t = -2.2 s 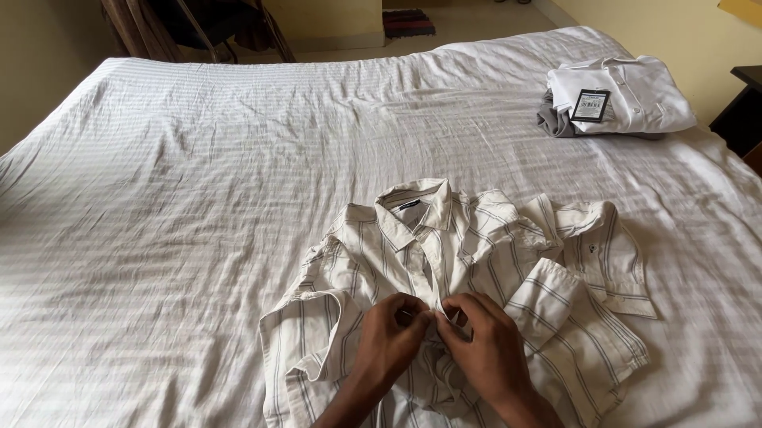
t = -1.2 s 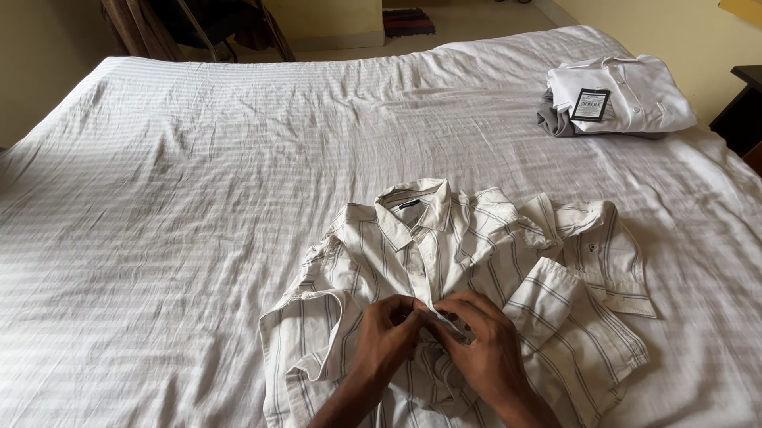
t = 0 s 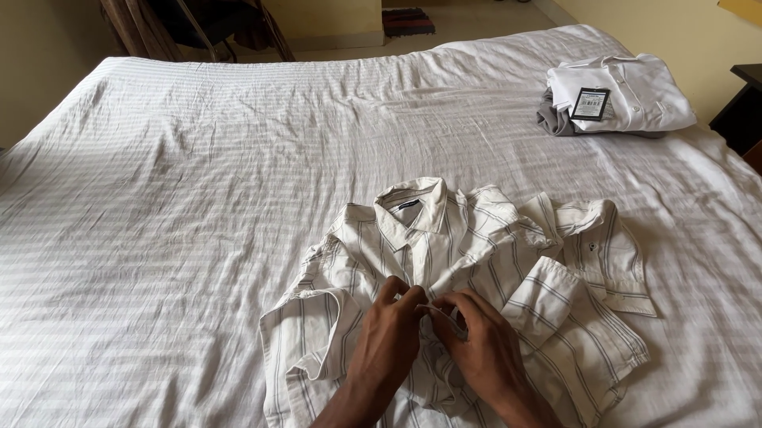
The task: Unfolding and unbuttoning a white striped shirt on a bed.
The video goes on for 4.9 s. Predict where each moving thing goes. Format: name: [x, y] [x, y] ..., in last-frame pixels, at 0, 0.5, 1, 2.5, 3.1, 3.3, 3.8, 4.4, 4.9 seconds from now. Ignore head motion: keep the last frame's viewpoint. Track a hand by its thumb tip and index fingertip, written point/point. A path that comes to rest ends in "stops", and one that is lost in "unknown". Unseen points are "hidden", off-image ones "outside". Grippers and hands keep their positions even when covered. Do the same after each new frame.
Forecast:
left hand: [415, 315]/[426, 305] [415, 310]/[422, 311] [428, 316]/[435, 317] [415, 315]/[433, 271] [413, 327]/[408, 314] [415, 329]/[411, 316] [408, 339]/[409, 336] [420, 312]/[419, 303] [419, 312]/[420, 297]
right hand: [435, 320]/[441, 300] [437, 321]/[438, 305] [441, 323]/[452, 320] [445, 331]/[452, 312] [435, 333]/[450, 311] [449, 342]/[453, 314] [446, 309]/[452, 304] [436, 320]/[433, 304] [441, 310]/[436, 311]

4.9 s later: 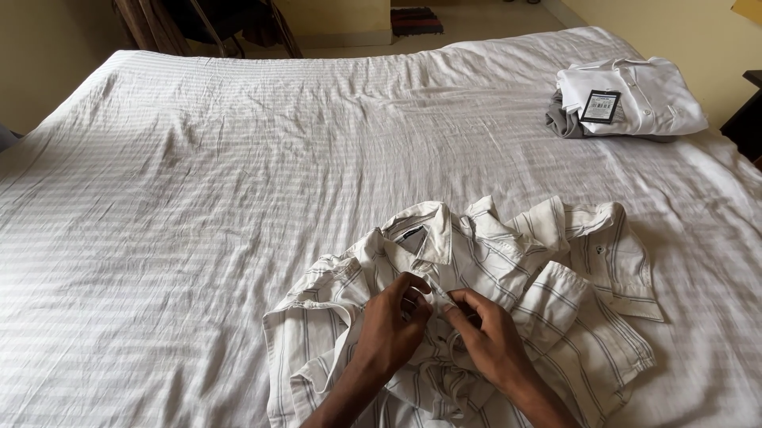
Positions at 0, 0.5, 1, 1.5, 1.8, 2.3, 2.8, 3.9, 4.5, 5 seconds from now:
left hand: [425, 308]/[426, 293] [426, 311]/[437, 295] [431, 316]/[447, 306] [424, 327]/[460, 315] [426, 327]/[453, 308] [430, 313]/[432, 301] [423, 308]/[418, 296] [423, 306]/[409, 303] [427, 308]/[415, 304] [420, 307]/[431, 300]
right hand: [447, 307]/[442, 307] [454, 303]/[445, 310] [463, 297]/[452, 302] [471, 288]/[459, 294] [473, 287]/[462, 291] [455, 296]/[451, 293] [443, 315]/[441, 299] [440, 317]/[436, 301] [441, 319]/[442, 301] [440, 314]/[442, 300]

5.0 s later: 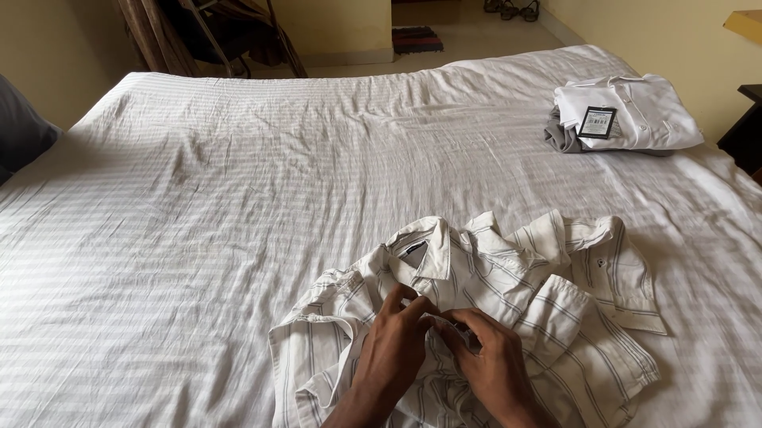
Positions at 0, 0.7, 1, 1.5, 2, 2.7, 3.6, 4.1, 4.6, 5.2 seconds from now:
left hand: [425, 323]/[436, 316] [431, 322]/[435, 321] [431, 325]/[442, 314] [399, 310]/[420, 274] [425, 333]/[424, 306] [422, 324]/[418, 306] [425, 324]/[419, 319] [431, 313]/[425, 312] [426, 317]/[427, 323] [423, 317]/[428, 327]
right hand: [444, 330]/[447, 316] [447, 331]/[453, 323] [450, 329]/[455, 315] [454, 351]/[460, 345] [473, 348]/[473, 349] [452, 334]/[444, 307] [460, 322]/[461, 293] [465, 310]/[465, 300] [449, 330]/[448, 318] [446, 335]/[444, 323]

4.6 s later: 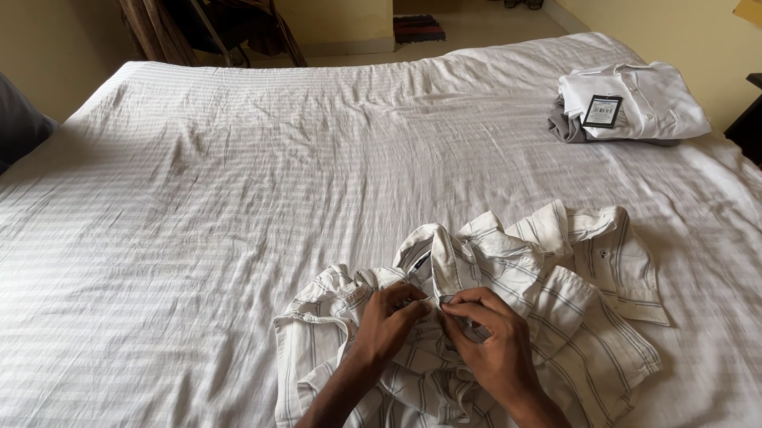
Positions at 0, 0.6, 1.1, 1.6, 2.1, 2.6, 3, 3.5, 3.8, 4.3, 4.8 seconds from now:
left hand: [424, 305]/[426, 311] [422, 305]/[427, 315] [422, 309]/[430, 319] [423, 309]/[430, 322] [421, 314]/[426, 325] [424, 319]/[431, 324] [431, 312]/[436, 278] [432, 319]/[429, 314] [430, 320]/[417, 318] [431, 320]/[427, 309] [430, 322]/[431, 310]

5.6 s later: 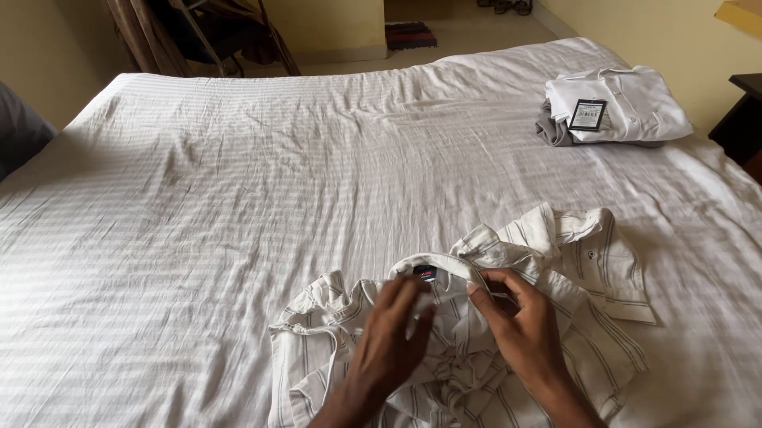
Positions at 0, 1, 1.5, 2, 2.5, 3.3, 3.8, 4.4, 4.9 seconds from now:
left hand: [437, 314]/[432, 298] [400, 272]/[397, 260] [385, 277]/[393, 267] [401, 279]/[393, 266] [374, 279]/[385, 265] [394, 296]/[406, 282] [409, 306]/[433, 286] [388, 297]/[414, 265] [384, 280]/[383, 279]
right hand: [472, 291]/[474, 284] [511, 274]/[498, 269] [511, 266]/[497, 276] [497, 276]/[488, 267] [486, 296]/[485, 262] [502, 299]/[468, 266] [484, 304]/[458, 271] [527, 296]/[495, 254] [516, 277]/[520, 262]

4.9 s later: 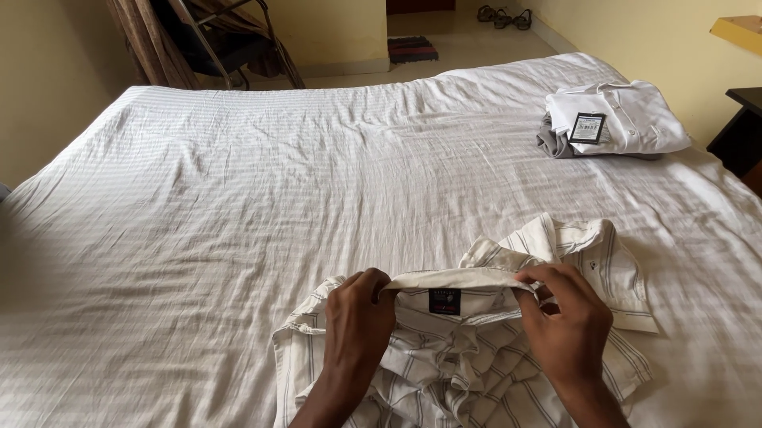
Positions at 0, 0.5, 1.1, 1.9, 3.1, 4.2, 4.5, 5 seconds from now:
left hand: [390, 288]/[389, 287] [392, 291]/[385, 294] [390, 291]/[389, 284] [432, 318]/[430, 289] [400, 315]/[411, 304] [388, 296]/[398, 292] [417, 317]/[413, 285] [377, 304]/[374, 280]
right hand: [519, 286]/[523, 271] [527, 284]/[523, 270] [520, 291]/[514, 270] [503, 312]/[491, 293] [490, 305]/[480, 299] [496, 298]/[481, 291] [484, 318]/[477, 289] [511, 296]/[514, 268]

